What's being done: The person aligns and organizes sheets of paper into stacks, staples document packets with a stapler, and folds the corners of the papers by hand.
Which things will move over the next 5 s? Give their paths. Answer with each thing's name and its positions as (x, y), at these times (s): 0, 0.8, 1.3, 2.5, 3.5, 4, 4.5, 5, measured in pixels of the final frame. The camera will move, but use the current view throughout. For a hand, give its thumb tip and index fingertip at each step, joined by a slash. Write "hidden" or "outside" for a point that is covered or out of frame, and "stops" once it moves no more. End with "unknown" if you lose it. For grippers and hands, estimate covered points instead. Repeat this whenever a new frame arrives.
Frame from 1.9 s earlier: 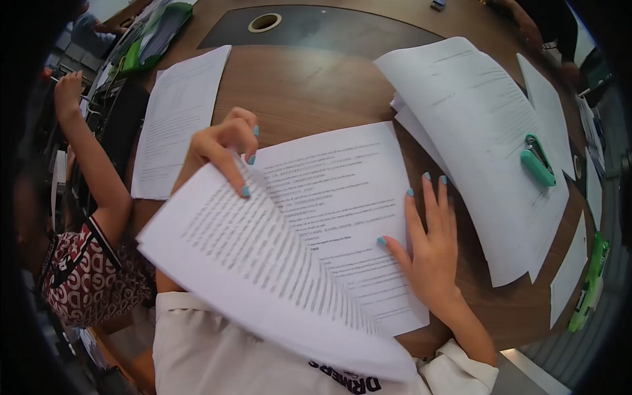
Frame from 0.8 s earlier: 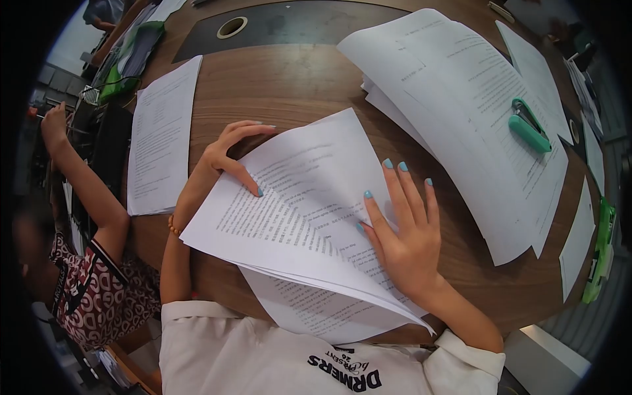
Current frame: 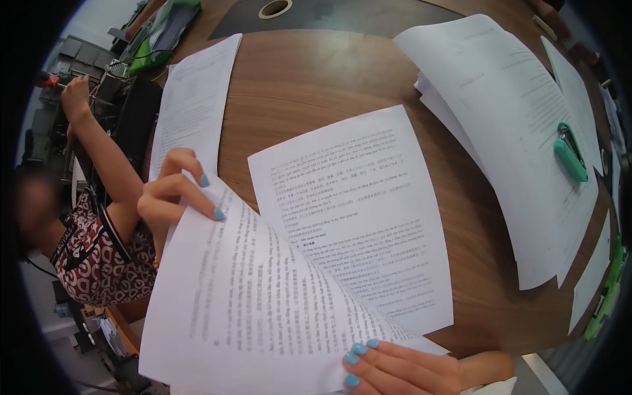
thin packet of printed sheets: (296, 281) (359, 240) (365, 258) (357, 25) (404, 63) (389, 147) (363, 235) (345, 281)
left hand: (215, 258)/(204, 221) (299, 177)/(329, 114) (319, 193)/(351, 128) (192, 114)/(221, 69) (326, 160)/(328, 129) unknown
right hand: (368, 380)/(371, 376) (437, 232)/(448, 199) (415, 239)/(417, 215) (498, 137)/(512, 92) (435, 169)/(451, 127) (434, 229)/(444, 184) (358, 344)/(359, 321) (463, 243)/(466, 206)

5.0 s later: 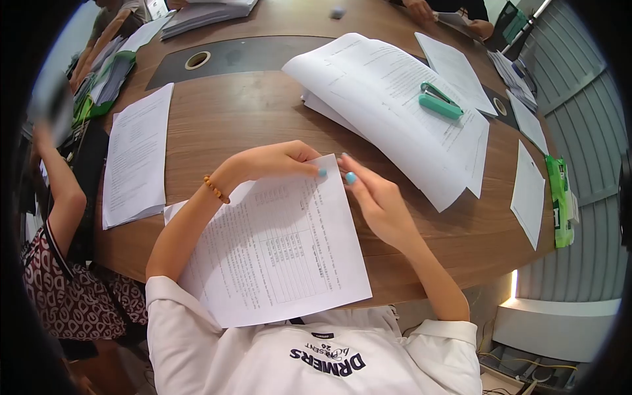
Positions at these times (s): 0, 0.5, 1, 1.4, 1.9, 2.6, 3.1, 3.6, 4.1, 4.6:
thin packet of printed sheets: (276, 247) (281, 246) (278, 249) (276, 246) (269, 247) (263, 247) (265, 247) (264, 246) stops
mint green stapler: (440, 102) (440, 102) (440, 102) (440, 102) (387, 169) (353, 170) (351, 171) (347, 170) stops
left hand: (321, 175)/(321, 174) (327, 177)/(323, 178) (322, 174)/(317, 183) (322, 175)/(311, 185) (320, 175)/(321, 180) (318, 177)/(324, 181) (319, 177)/(325, 181) (317, 180)/(322, 182) (326, 193)/(328, 182) (326, 190)/(328, 179)
right hand: (354, 177)/(348, 156) (344, 184)/(340, 165) (342, 171)/(343, 173) (445, 102)/(449, 87) (387, 179)/(387, 160) (346, 187)/(368, 173) (343, 186)/(371, 173) (337, 185)/(366, 173) stops

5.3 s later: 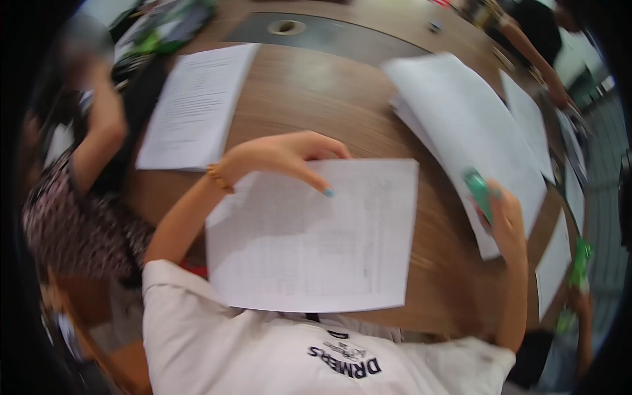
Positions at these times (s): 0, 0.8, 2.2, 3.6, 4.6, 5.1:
thin packet of printed sheets: (311, 235) (208, 111) (310, 127) outside hidden hidden
mint green stapler: (481, 196) (457, 239) (444, 260) stops
small stack of printed documents: (197, 107) hidden (303, 121) outside (358, 30) (358, 30)
thick stack of printed sheets: (469, 138) (469, 138) (469, 138) (469, 138) (468, 147) (460, 158)
left hand: (340, 187)/(346, 175) (170, 93)/(169, 89) (273, 89)/(269, 78) (188, 21)/(167, 10) (455, 98)/(445, 56) (430, 84)/(424, 80)
right hand: (487, 190)/(479, 201) (467, 228)/(454, 242) (468, 222)/(480, 205) outside (519, 275)/(519, 269) (501, 183)/(497, 174)

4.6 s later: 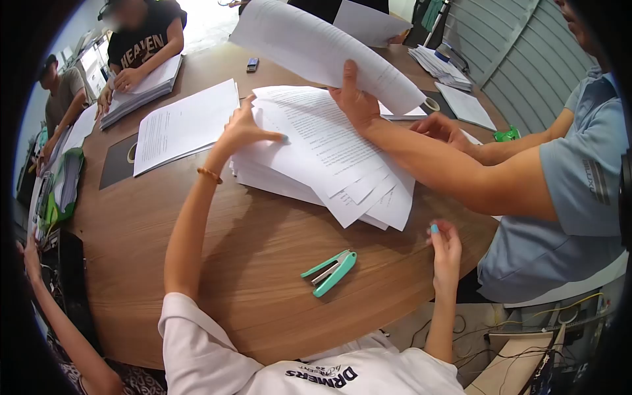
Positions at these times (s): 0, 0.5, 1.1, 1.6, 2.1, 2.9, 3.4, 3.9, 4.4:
thick stack of printed sheets: (321, 158) (315, 177) (296, 211) (271, 222) (272, 219) (284, 219) (284, 224) (289, 230) (288, 218)
left hand: (279, 132)/(255, 100) (255, 134)/(252, 132) (204, 207)/(202, 207) (132, 165)/(143, 166) (191, 257)/(179, 230) (178, 222)/(176, 204) (271, 185)/(263, 128) (277, 177)/(283, 138) (282, 171)/(285, 136)
right hand: (434, 229)/(432, 222) (350, 178)/(340, 175) (353, 261)/(350, 258) (324, 287)/(295, 294) (326, 270)/(307, 262) (370, 209)/(376, 183) (378, 218)/(395, 172) (303, 286)/(281, 268) (293, 274)/(275, 252)

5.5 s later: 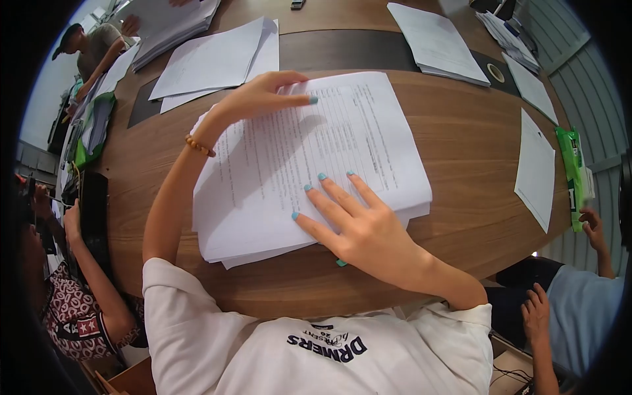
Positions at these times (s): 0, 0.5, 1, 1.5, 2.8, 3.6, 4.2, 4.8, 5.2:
thick stack of printed sheets: (311, 168) (307, 171) (308, 173) (310, 171) (292, 168) (290, 171) stops
left hand: (309, 105)/(301, 82) (303, 111)/(298, 82) (320, 118)/(316, 79) (309, 115)/(316, 78) (184, 137)/(184, 130) (193, 135)/(198, 123) stops
right hand: (332, 231)/(306, 213) (397, 240)/(387, 192) (409, 212)/(399, 198) (413, 197)/(412, 163) (389, 97)/(381, 88) (364, 79)/(354, 70) stops

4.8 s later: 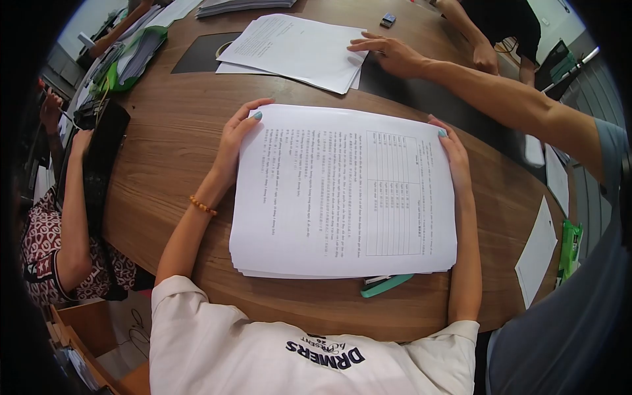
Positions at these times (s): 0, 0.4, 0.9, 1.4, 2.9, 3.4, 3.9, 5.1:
mint green stapler: (385, 284) (385, 284) (385, 284) (385, 284) (385, 284) (385, 284) (385, 284) (465, 225)
left hand: (258, 117)/(271, 101) (258, 113)/(268, 100) (254, 156)/(249, 121) (283, 107)/(276, 59) (376, 136)/(372, 109) (366, 357)/(431, 336) (265, 314)/(279, 262) (375, 174)/(377, 126)
right hand: (441, 133)/(432, 120) (441, 133)/(431, 119) (452, 169)/(440, 152) (472, 177)/(464, 163) (448, 297)/(464, 282) (452, 304)/(454, 298) (454, 304)/(456, 298) (460, 233)/(477, 221)

